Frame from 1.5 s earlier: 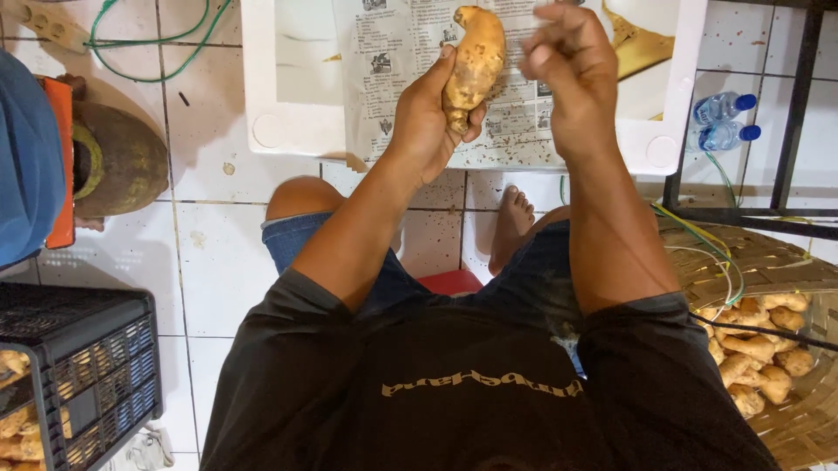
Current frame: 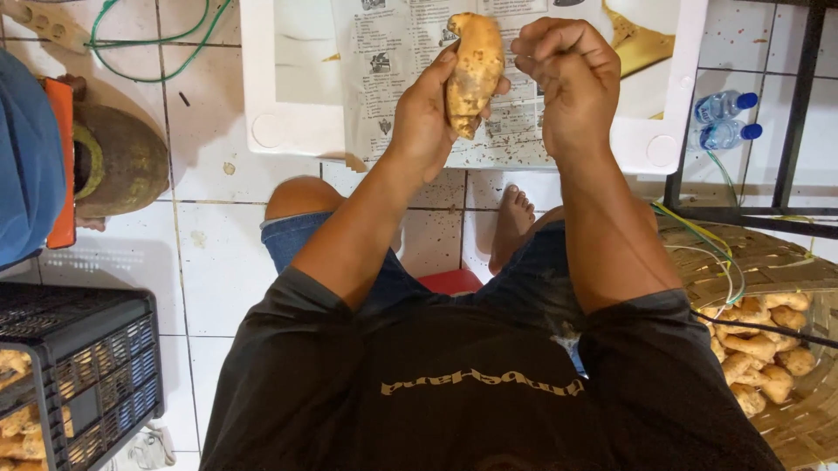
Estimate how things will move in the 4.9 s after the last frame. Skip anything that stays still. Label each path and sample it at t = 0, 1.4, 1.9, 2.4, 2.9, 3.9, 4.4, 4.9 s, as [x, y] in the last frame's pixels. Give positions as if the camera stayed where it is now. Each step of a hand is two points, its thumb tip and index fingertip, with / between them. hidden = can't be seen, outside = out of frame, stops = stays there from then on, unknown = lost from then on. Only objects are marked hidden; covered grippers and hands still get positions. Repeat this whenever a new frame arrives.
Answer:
yellow-tan ginger root: [474, 72] [481, 72] [458, 57] [465, 63] [471, 67] [470, 66] [478, 69] [484, 70]
left hand: [447, 58]/[488, 40] [469, 69]/[462, 38] [435, 46]/[461, 23] [436, 53]/[474, 37] [450, 63]/[463, 34] [442, 43]/[466, 21] [454, 53]/[469, 27] [461, 53]/[472, 21]
right hand: [551, 68]/[547, 58] [469, 98]/[490, 31] [519, 58]/[516, 68] [492, 88]/[495, 44] [492, 96]/[497, 46] [487, 102]/[491, 16] [495, 102]/[492, 19] [507, 89]/[489, 18]

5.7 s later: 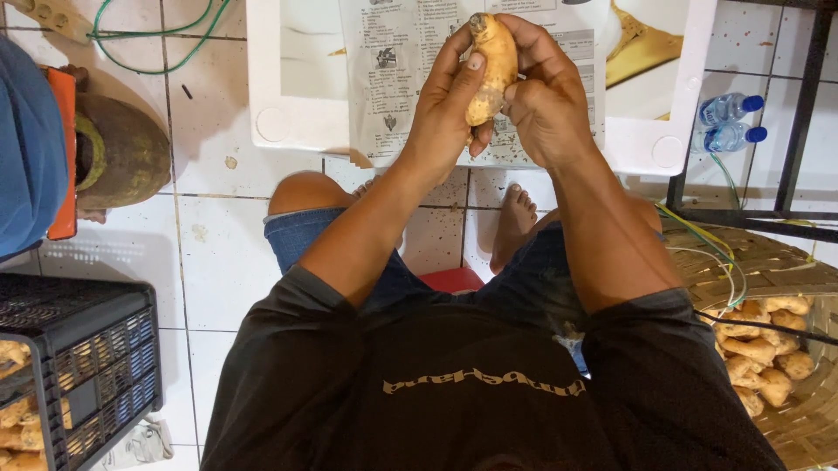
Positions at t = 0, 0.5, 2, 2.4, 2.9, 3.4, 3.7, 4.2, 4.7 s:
yellow-tan ginger root: [494, 73] [494, 76] [495, 76] [494, 75] [494, 74] [496, 75] [497, 77] [484, 71] [504, 92]
left hand: [475, 59]/[481, 21] [478, 69]/[478, 24] [480, 69]/[480, 23] [477, 64]/[480, 23] [478, 63]/[480, 20] [481, 69]/[481, 19] [487, 74]/[487, 24] [500, 81]/[492, 53] [491, 103]/[478, 24]
right hand: [515, 99]/[500, 23] [515, 100]/[498, 26] [507, 97]/[497, 29] [516, 94]/[501, 27] [517, 98]/[499, 26] [520, 92]/[499, 26] [503, 96]/[500, 31] [556, 59]/[545, 27] [525, 48]/[491, 35]

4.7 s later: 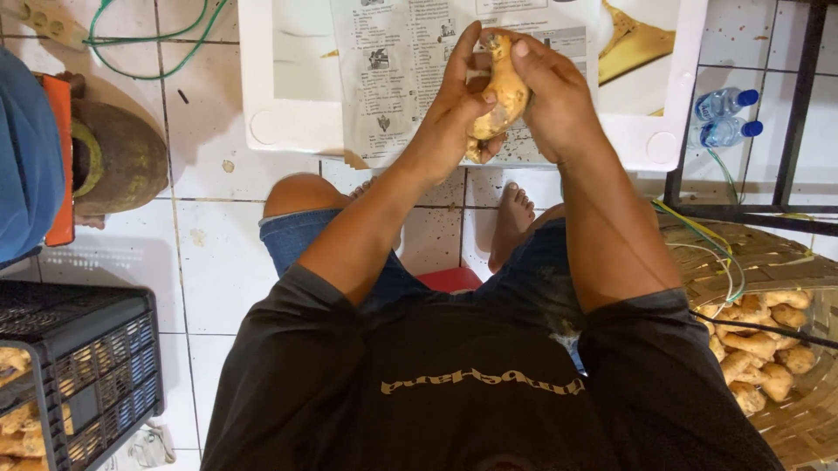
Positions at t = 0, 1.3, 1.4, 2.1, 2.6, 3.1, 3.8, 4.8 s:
yellow-tan ginger root: [501, 92] [482, 60] [480, 62] [485, 63] [489, 60] [476, 51] [476, 40] [484, 80]
left hand: [488, 102]/[475, 24] [463, 52]/[460, 29] [460, 55]/[455, 32] [468, 58]/[457, 33] [478, 68]/[464, 39] [498, 71]/outside [438, 36]/outside [451, 43]/[482, 14]
right hand: [521, 47]/[487, 34] [514, 79]/[525, 1] [511, 81]/[520, 3] [522, 72]/[520, 6] [495, 78]/[521, 16] [503, 61]/[519, 31] [502, 69]/[524, 41] [507, 94]/[515, 12]

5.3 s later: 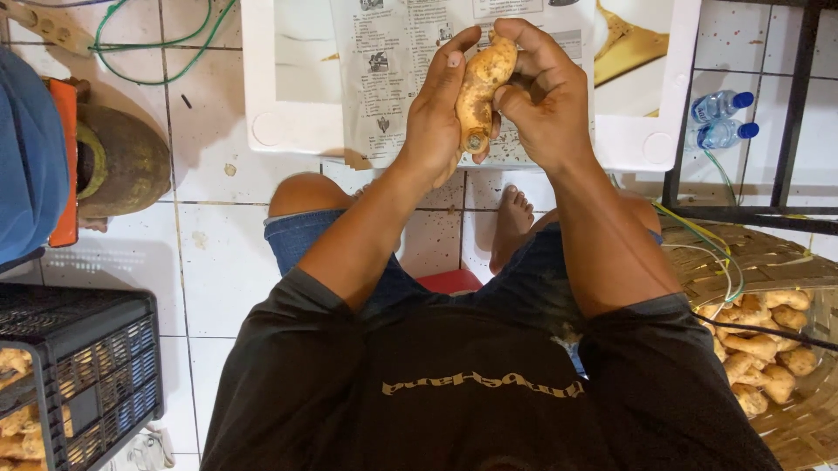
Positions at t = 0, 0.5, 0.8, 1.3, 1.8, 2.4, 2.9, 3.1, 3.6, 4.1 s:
left hand: [451, 55]/[478, 27] [456, 55]/[478, 29] [462, 68]/[475, 35] [460, 64]/[474, 32] [462, 68]/[473, 32] [469, 74]/[474, 34] [466, 72]/[473, 33] [466, 69]/[474, 30] [468, 71]/[472, 31] [458, 65]/[475, 37]

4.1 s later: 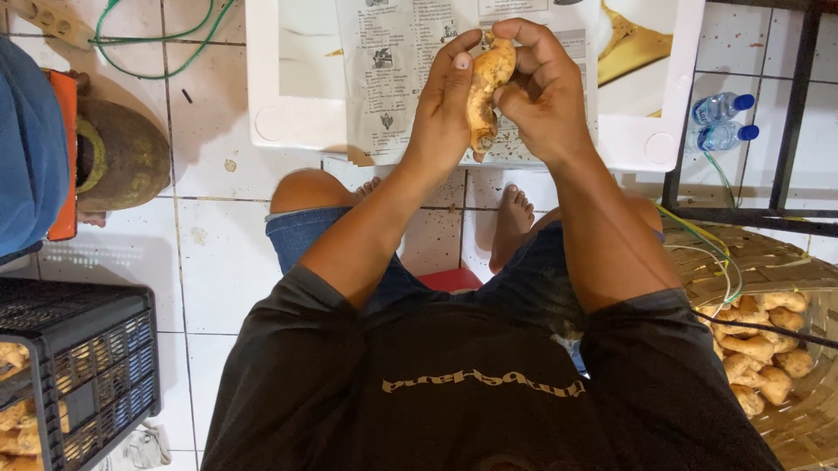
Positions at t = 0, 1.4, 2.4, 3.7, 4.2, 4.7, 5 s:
yellow-tan ginger root: [484, 86] [491, 86] [480, 75] [507, 56] [512, 56] [530, 58] [522, 73]
left hand: [462, 62]/[480, 35] [474, 71]/[478, 30] [457, 50]/[488, 13] [470, 40]/[504, 24] [483, 48]/[510, 27] [507, 53]/[524, 36] [529, 62]/[531, 24]
right hand: [501, 97]/[498, 28] [492, 101]/[499, 32] [563, 52]/[554, 12] [536, 44]/outside [512, 56]/[543, 16] [545, 27]/[560, 7] [563, 26]/outside

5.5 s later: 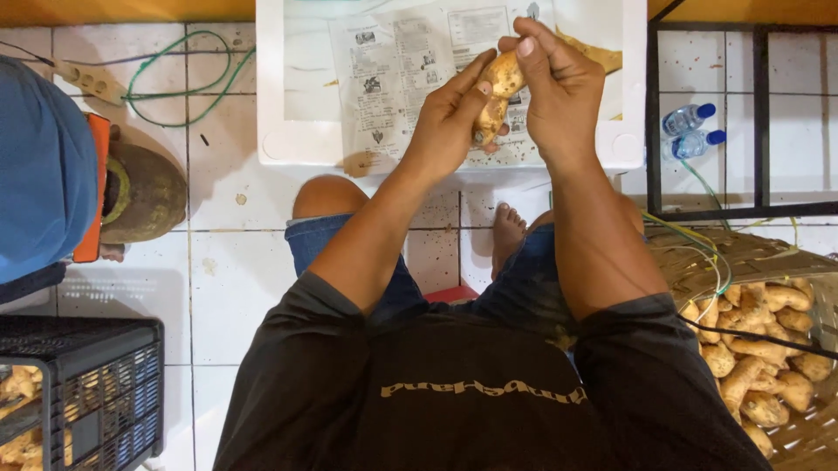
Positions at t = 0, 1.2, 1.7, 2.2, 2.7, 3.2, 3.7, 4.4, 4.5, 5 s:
left hand: [486, 87]/[494, 51] [494, 100]/[497, 53] [499, 90]/[497, 53] [504, 91]/[500, 55] [492, 100]/[500, 53] [501, 91]/[498, 52] [500, 86]/[498, 55] [500, 94]/[495, 55] [500, 95]/[497, 52] [507, 98]/[493, 50]

